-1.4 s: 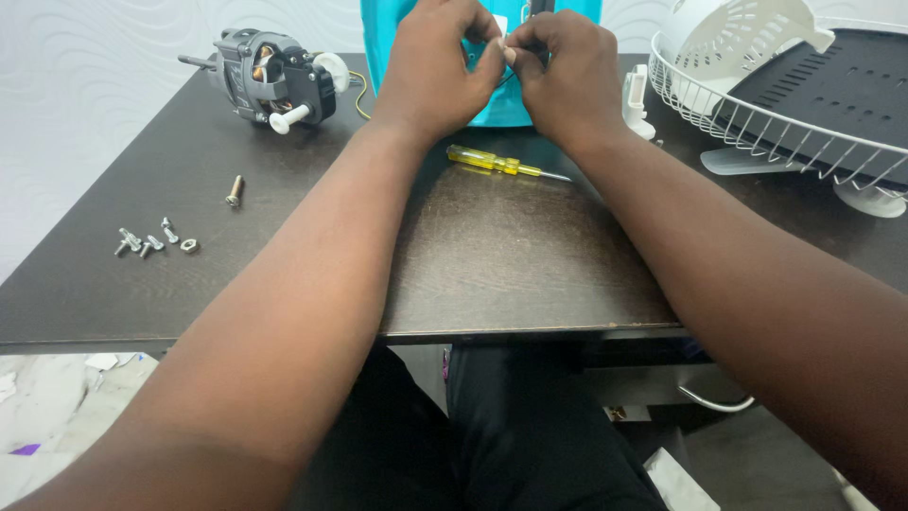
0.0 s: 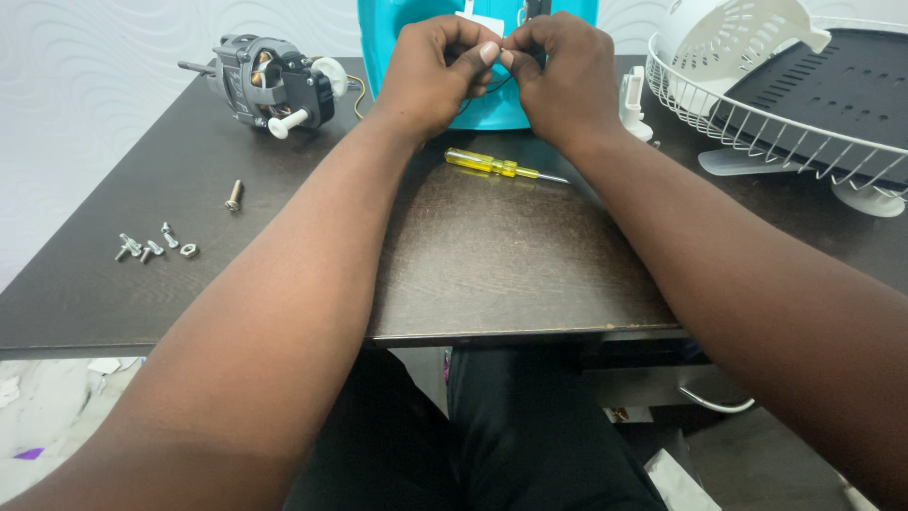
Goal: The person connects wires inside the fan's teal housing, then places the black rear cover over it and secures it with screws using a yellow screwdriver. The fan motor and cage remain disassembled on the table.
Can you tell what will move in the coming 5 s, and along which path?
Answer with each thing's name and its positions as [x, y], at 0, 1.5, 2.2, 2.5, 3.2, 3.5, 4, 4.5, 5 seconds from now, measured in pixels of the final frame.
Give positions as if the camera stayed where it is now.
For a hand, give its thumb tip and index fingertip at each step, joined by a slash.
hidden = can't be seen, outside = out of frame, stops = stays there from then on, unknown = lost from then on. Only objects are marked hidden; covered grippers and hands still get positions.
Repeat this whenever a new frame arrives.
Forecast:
bunch of thin wires: [502, 62] [513, 58] [515, 47] [519, 48] [515, 60] [520, 51] stops
left hand: [496, 46]/[499, 48] [492, 54]/outside [509, 47]/[502, 8] [510, 39]/[499, 11] [502, 35]/[512, 10] stops
right hand: [507, 53]/[514, 46] [516, 41]/[518, 45] [529, 31]/[527, 23] [525, 35]/[536, 32] [530, 48]/[534, 52] stops

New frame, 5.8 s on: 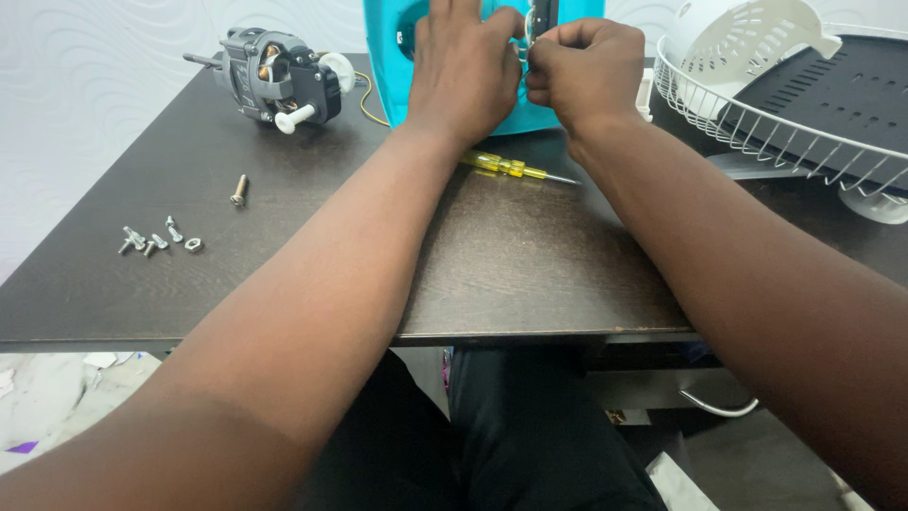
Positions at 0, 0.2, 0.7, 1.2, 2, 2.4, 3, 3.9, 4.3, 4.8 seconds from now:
bunch of thin wires: [525, 50] [526, 51] [522, 47] [524, 45] [515, 64] [513, 66] [511, 67] [520, 62] [532, 43] [530, 44]
left hand: [502, 52]/[512, 31] [507, 55]/[514, 33] [501, 56]/[510, 34] [501, 53]/[513, 25] [497, 44]/[473, 60] [498, 92]/[479, 84] [484, 87]/[477, 87] [498, 37]/[481, 40] [535, 47]/[518, 44] [519, 51]/[515, 35]
right hand: [537, 47]/[536, 52] [536, 47]/[535, 52] [530, 47]/[530, 50] [532, 44]/[533, 46] [543, 43]/[545, 57] [524, 58]/[527, 79] [524, 58]/[525, 82] [534, 43]/[529, 73] [540, 24]/[535, 36] [545, 26]/[544, 28]

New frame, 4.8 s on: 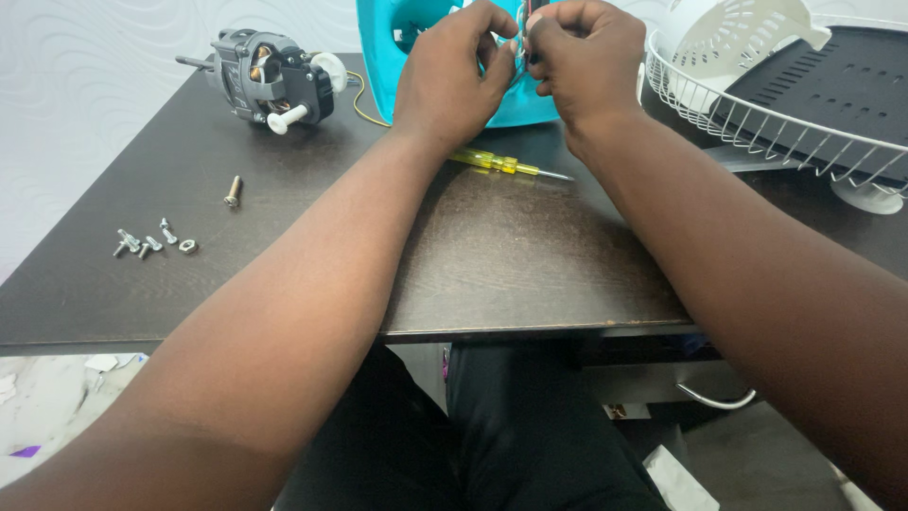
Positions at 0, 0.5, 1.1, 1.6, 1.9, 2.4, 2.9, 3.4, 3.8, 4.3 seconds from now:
left hand: [510, 50]/[505, 34] [497, 49]/[497, 18] [497, 59]/[500, 16] [497, 60]/[497, 19] [499, 59]/[498, 18] [498, 59]/[497, 19] [500, 61]/[499, 20] [501, 60]/[512, 24] [504, 60]/[512, 27] [500, 57]/[506, 18]

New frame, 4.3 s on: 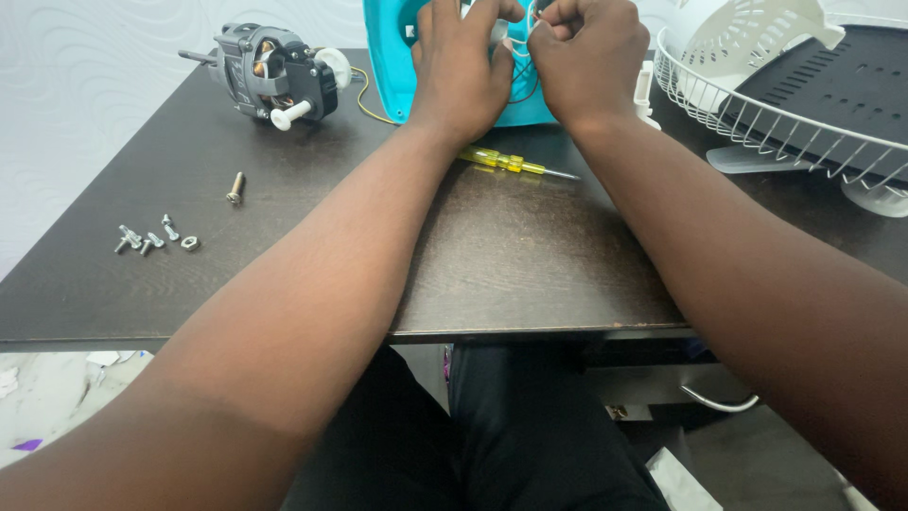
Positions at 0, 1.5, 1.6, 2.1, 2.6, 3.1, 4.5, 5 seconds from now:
bunch of thin wires: [522, 43] [524, 37] [523, 37] [523, 37] [521, 64] stops
left hand: [506, 52]/[512, 12] [501, 45]/[521, 18] [502, 47]/[521, 20] [503, 47]/[525, 14] [499, 48]/outside [468, 35]/outside [469, 32]/outside [461, 31]/outside
right hand: [540, 26]/[544, 26] [538, 26]/[534, 25] [539, 22]/[533, 23] [538, 20]/[537, 21] outside/[549, 23] [549, 17]/[560, 14] [564, 8]/[566, 30] [554, 12]/[557, 38]

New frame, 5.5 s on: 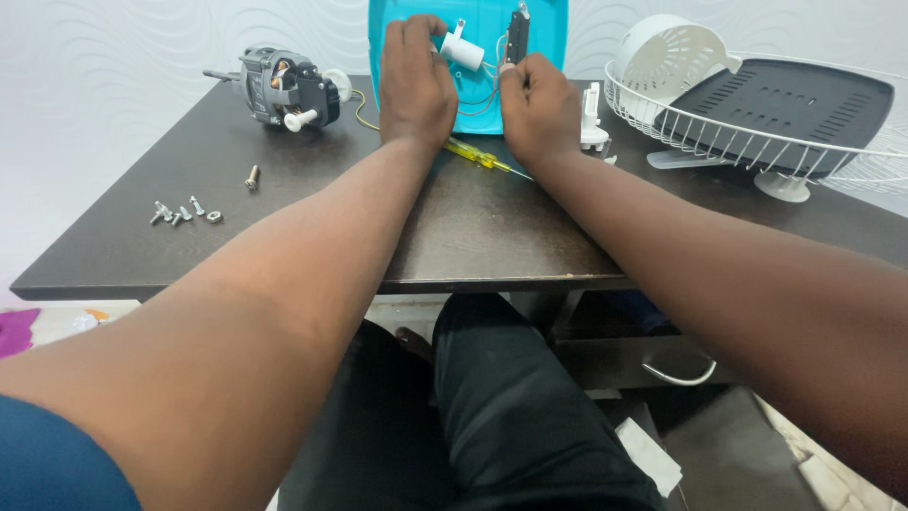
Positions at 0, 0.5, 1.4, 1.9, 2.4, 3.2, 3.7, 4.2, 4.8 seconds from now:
black vented rear cover: [783, 108] [783, 108] [783, 108] [783, 108] [769, 109] [831, 46] [768, 18] outside [605, 28]
left hand: [430, 59]/[437, 28] [434, 60]/[439, 30] [435, 52]/[437, 31] [518, 50]/[523, 31] [683, 107]/[681, 110] [763, 79]/[744, 69] [745, 32]/[736, 29] [584, 43]/[590, 17] [491, 32]/[496, 36]
right hand: [507, 67]/[518, 91] [532, 63]/[536, 94] [537, 49]/[536, 83] [754, 8]/[751, 29] [784, 128]/[857, 133] outside outside outside outside/[709, 17]

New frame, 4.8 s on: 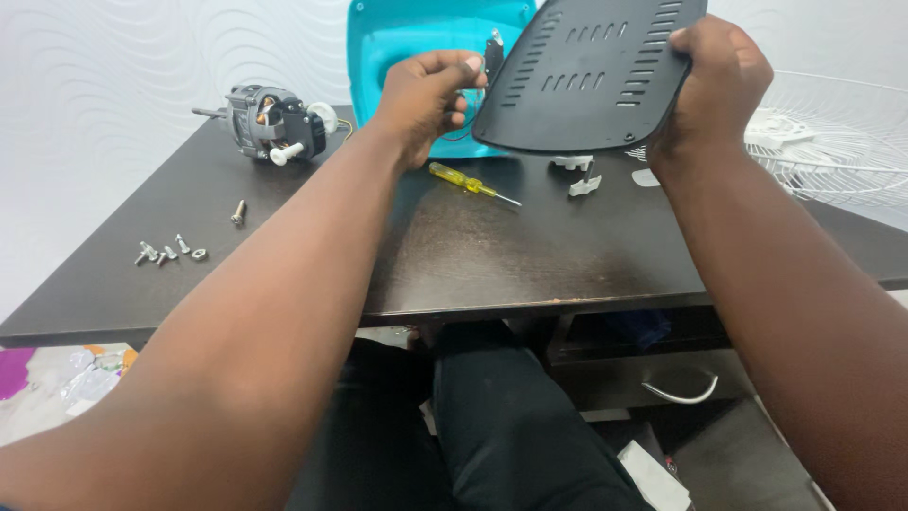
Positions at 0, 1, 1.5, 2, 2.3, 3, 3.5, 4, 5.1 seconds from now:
black vented rear cover: [586, 60] [473, 71] [457, 78] [453, 64] [450, 66] [438, 80] [444, 79] [447, 77] [458, 65]
left hand: [475, 65]/[480, 68] [349, 31]/[415, 35] [347, 30]/[383, 28] [344, 48]/[354, 25] [342, 45]/[353, 26] [339, 50]/[327, 41] [361, 58]/[330, 34] [363, 60]/[334, 34] [355, 39]/[377, 33]
right hand: [689, 34]/[684, 51] [501, 96]/[476, 46] [461, 141]/[428, 123] [499, 115]/[518, 77] [510, 82]/[568, 34] [508, 83]/[549, 43] [517, 82]/[558, 37] [520, 76]/[554, 50] [538, 69]/[554, 48]

